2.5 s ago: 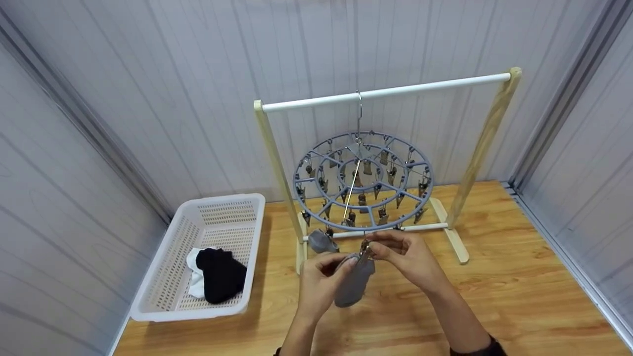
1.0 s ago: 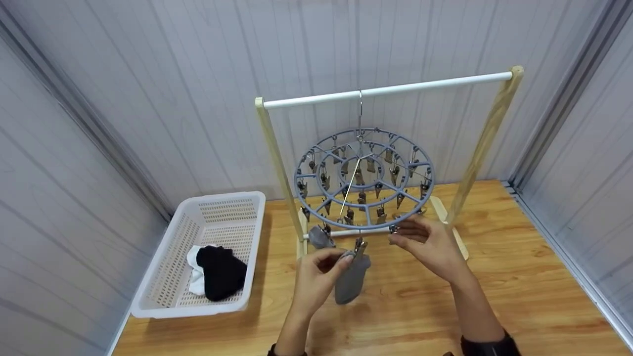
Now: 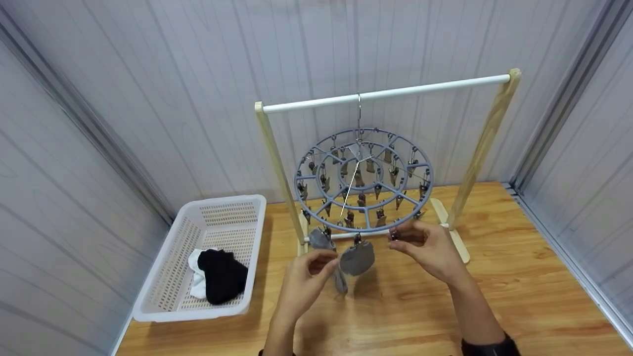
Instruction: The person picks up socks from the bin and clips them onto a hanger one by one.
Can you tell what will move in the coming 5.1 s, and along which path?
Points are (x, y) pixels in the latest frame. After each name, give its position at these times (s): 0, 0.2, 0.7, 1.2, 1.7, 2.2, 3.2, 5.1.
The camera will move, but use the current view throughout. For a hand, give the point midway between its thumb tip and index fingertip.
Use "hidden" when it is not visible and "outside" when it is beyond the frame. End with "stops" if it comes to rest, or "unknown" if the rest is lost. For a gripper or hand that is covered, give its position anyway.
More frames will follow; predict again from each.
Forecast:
left hand: (335, 256) (315, 250) (279, 245) (255, 239) (243, 237) unknown

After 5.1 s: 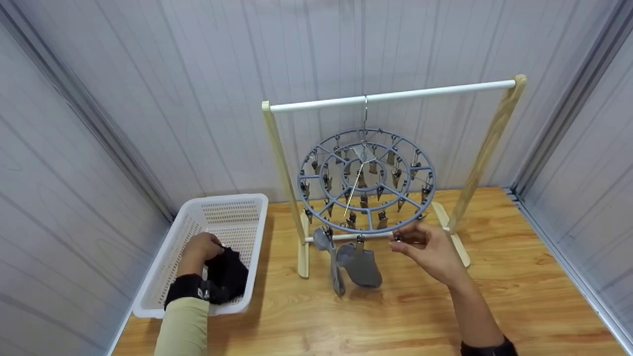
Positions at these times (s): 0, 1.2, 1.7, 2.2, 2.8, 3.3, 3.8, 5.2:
black sock: (228, 273) (226, 270) (226, 271) (231, 269) (235, 271) (237, 272) (243, 267) (338, 278)
left hand: (217, 249) (218, 244) (214, 245) (219, 246) (218, 252) (217, 253) (228, 246) (323, 258)

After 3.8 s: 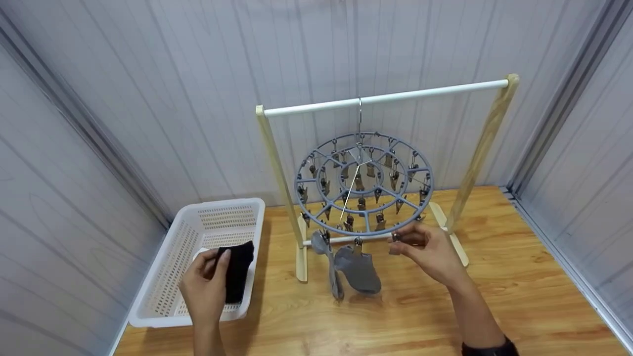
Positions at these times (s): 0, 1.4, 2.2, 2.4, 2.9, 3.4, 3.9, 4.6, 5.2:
black sock: (236, 270) (330, 283) (343, 285) (347, 289) (350, 292) (354, 294) stops
left hand: (224, 249) (319, 260) (333, 265) (338, 267) (344, 269) stops
right hand: (390, 239) (388, 241) (375, 250) (371, 253) (366, 257) (366, 255) (367, 255) (363, 257) (358, 260)

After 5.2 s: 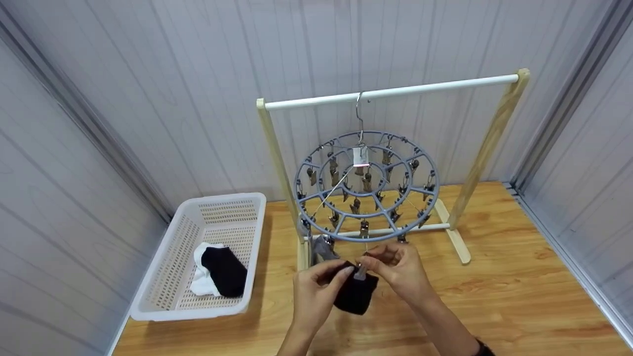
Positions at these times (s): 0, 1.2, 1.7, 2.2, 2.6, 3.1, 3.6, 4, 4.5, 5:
black sock: (356, 292) (339, 283) (329, 283) (328, 281) (327, 280) (328, 280) (334, 274) (341, 264) stops
left hand: (347, 263) (331, 260) (319, 257) (316, 256) (315, 255) (318, 257) (317, 259) (313, 259) (289, 255) (272, 244)
right hand: (360, 257) (369, 250) (381, 242) (382, 240) (375, 238) (368, 242) (372, 240) stops

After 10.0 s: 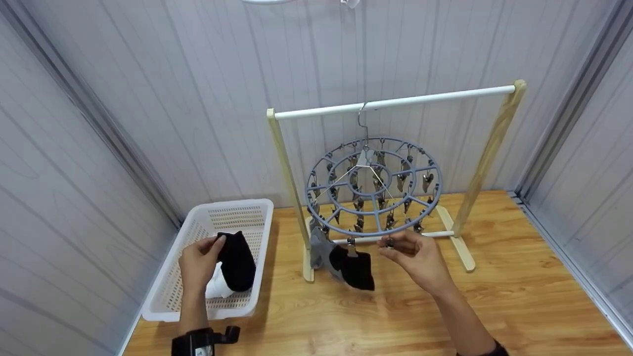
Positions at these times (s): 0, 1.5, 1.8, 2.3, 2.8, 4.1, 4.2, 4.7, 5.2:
black sock: (237, 261) (278, 264) (288, 267) (317, 274) (340, 279) (359, 291) (361, 291) (365, 290) (368, 293)
left hand: (220, 236) (254, 242) (270, 244) (303, 249) (333, 259) (357, 269) (358, 268) stops

